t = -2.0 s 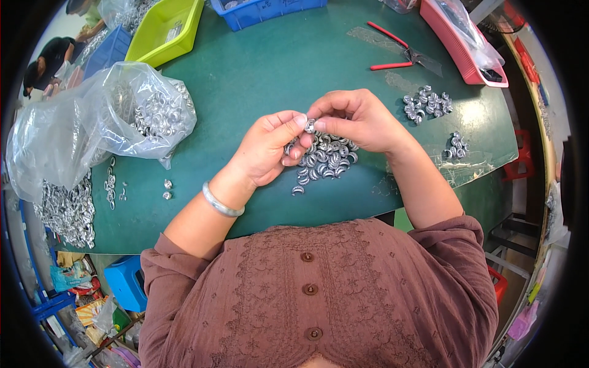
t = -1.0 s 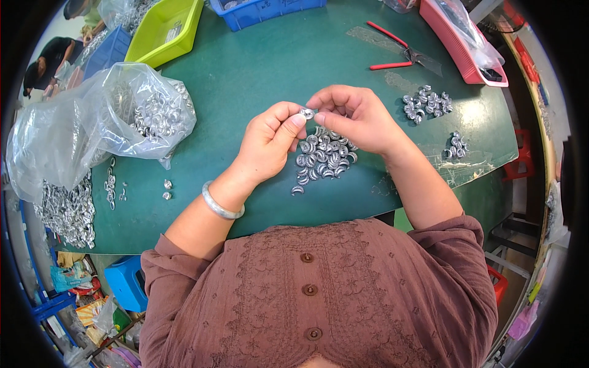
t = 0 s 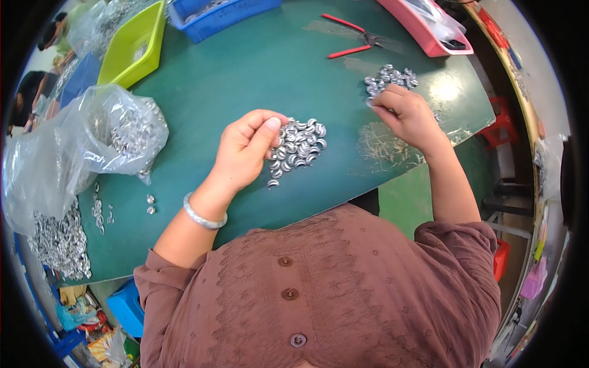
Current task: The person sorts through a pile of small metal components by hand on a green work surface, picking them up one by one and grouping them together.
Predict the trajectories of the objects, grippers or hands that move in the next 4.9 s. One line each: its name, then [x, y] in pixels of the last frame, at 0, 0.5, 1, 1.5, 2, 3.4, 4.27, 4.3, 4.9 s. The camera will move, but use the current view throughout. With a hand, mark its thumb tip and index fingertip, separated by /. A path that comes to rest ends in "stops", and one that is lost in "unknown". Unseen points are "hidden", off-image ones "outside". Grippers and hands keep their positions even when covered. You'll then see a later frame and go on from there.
silver crescent metal piece: [370, 103] [405, 116] stops
silver crescent metal piece: hidden hidden [256, 137] hidden hidden hidden [242, 136] [242, 136] [230, 122]
left hand: [275, 120]/[287, 124] [271, 124]/[281, 126] [280, 130]/[283, 115] [249, 107]/[254, 105] [267, 117]/[266, 128] [249, 109]/[260, 110] [246, 103]/[259, 119] [247, 103]/[259, 119] [257, 110]/[261, 103]
right hand: [380, 108]/[380, 104] [417, 122]/[419, 120] [342, 68]/[309, 88] [286, 147]/[277, 137] [278, 121]/[275, 116] [266, 116]/[259, 102] [265, 113]/[261, 104] [265, 113]/[261, 103] [268, 110]/[263, 98]

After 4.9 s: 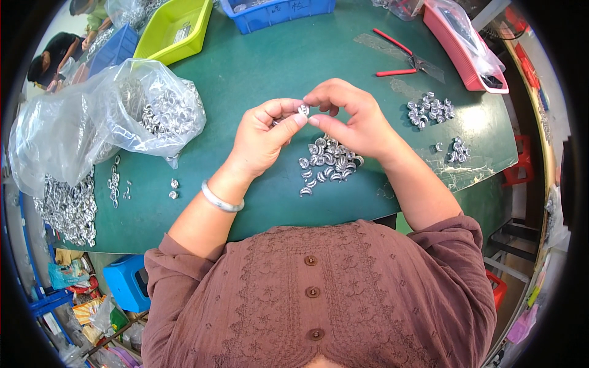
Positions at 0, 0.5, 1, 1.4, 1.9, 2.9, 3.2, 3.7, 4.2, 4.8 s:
silver crescent metal piece: [274, 122] [278, 125] [280, 124] [278, 121] [280, 135] [289, 148] [290, 146] hidden hidden [284, 129]
silver crescent metal piece: [303, 110] [308, 113] [304, 115] [300, 111] [282, 130] hidden hidden hidden hidden hidden
left hand: [304, 116]/[308, 109] [305, 125]/[307, 102] [310, 123]/[307, 109] [305, 119]/[302, 103] [293, 113]/[297, 108] [305, 119]/[318, 121] [304, 115]/[319, 122] [307, 121]/[311, 111] [308, 127]/[311, 115] [315, 130]/[305, 122]
right hand: [315, 118]/[313, 104] [314, 114]/[309, 114] [315, 119]/[312, 113] [328, 104]/[322, 99] [339, 130]/[335, 123] [322, 116]/[318, 113] [322, 115]/[314, 112] [326, 110]/[318, 109] [318, 116]/[316, 122] [322, 113]/[316, 115]

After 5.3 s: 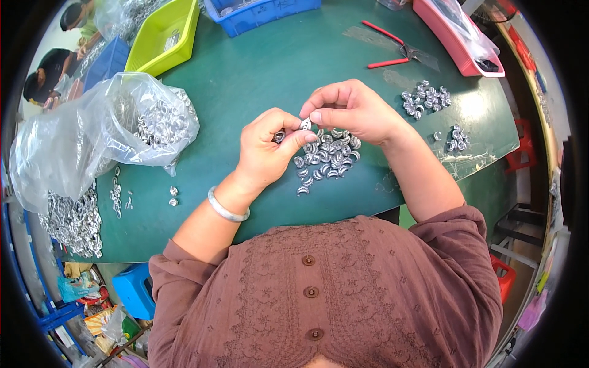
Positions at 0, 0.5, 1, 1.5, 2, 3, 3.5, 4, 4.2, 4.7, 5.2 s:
right hand: [314, 118]/[306, 117] [313, 119]/[307, 120] [312, 115]/[307, 118] [313, 118]/[308, 118] [314, 117]/[310, 117] [317, 115]/[316, 120] stops

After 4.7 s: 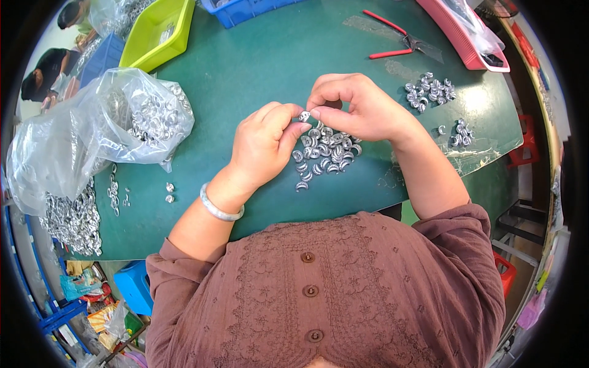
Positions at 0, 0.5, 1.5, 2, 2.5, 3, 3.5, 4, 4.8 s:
silver crescent metal piece: [305, 116] [306, 117] [294, 109] [298, 105] [297, 105] [297, 107] [300, 107] [305, 102] [295, 100]
left hand: [305, 126]/[300, 114] [305, 125]/[298, 115] [305, 120]/[294, 114] [297, 114]/[296, 103] [286, 103]/[291, 110] [286, 102]/[294, 114] [285, 102]/[298, 113] [291, 104]/[296, 100] [289, 105]/[295, 98]
right hand: [318, 114]/[317, 112] [322, 114]/[318, 112] [311, 112]/[305, 111] [310, 106]/[308, 104] [309, 114]/[301, 97] [308, 108]/[303, 100] [308, 109]/[301, 103] [310, 99]/[300, 100] [311, 92]/[311, 107]

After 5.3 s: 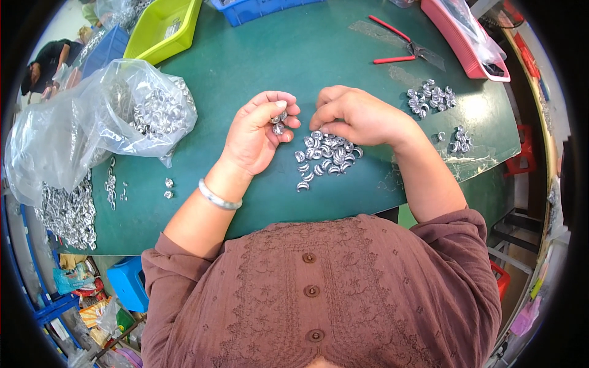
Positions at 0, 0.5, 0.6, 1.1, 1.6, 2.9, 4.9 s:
silver crescent metal piece: [278, 129] [277, 127] [277, 127] [276, 125] [271, 123] [270, 123] [305, 131]
silver crescent metal piece: [276, 121] [278, 120] [278, 120] [279, 120] [275, 117] [274, 117] [293, 119]
silver crescent metal piece: [282, 116] [282, 116] [282, 116] [283, 117] [279, 114] [277, 114] [297, 117]
silver crescent metal piece: hidden hidden [316, 131] [312, 111] [304, 107] [304, 107] [311, 109]
left hand: [280, 101]/[289, 97] [297, 110]/[300, 109] [297, 110]/[300, 109] [307, 122]/[304, 112] [304, 116]/[302, 108] [304, 116]/[301, 108] [304, 123]/[307, 92]
right hand: [330, 129]/[319, 125] [323, 137]/[315, 131] [322, 132]/[315, 124] [312, 103]/[307, 108] [312, 104]/[305, 101] [311, 107]/[306, 101] [318, 105]/[317, 102]

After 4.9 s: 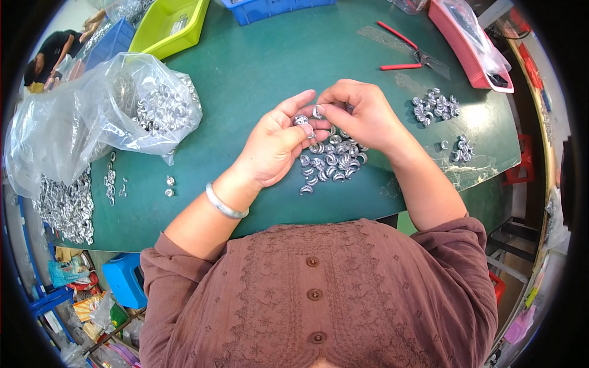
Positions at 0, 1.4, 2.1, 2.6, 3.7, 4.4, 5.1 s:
silver crescent metal piece: [310, 134] [310, 134] [308, 132] [305, 134] [291, 143] stops
silver crescent metal piece: [299, 121] [297, 120] [295, 117] [294, 115] [290, 125] [296, 137] [293, 135]
silver crescent metal piece: [303, 120] [300, 116] [298, 115] [296, 112] [291, 121] [298, 134] [297, 132]
left hand: [310, 126]/[314, 96] [305, 128]/[313, 86] [302, 126]/[314, 89] [292, 116]/[317, 91] [280, 104]/[321, 104] [282, 95]/[325, 112] [299, 109]/[321, 106]

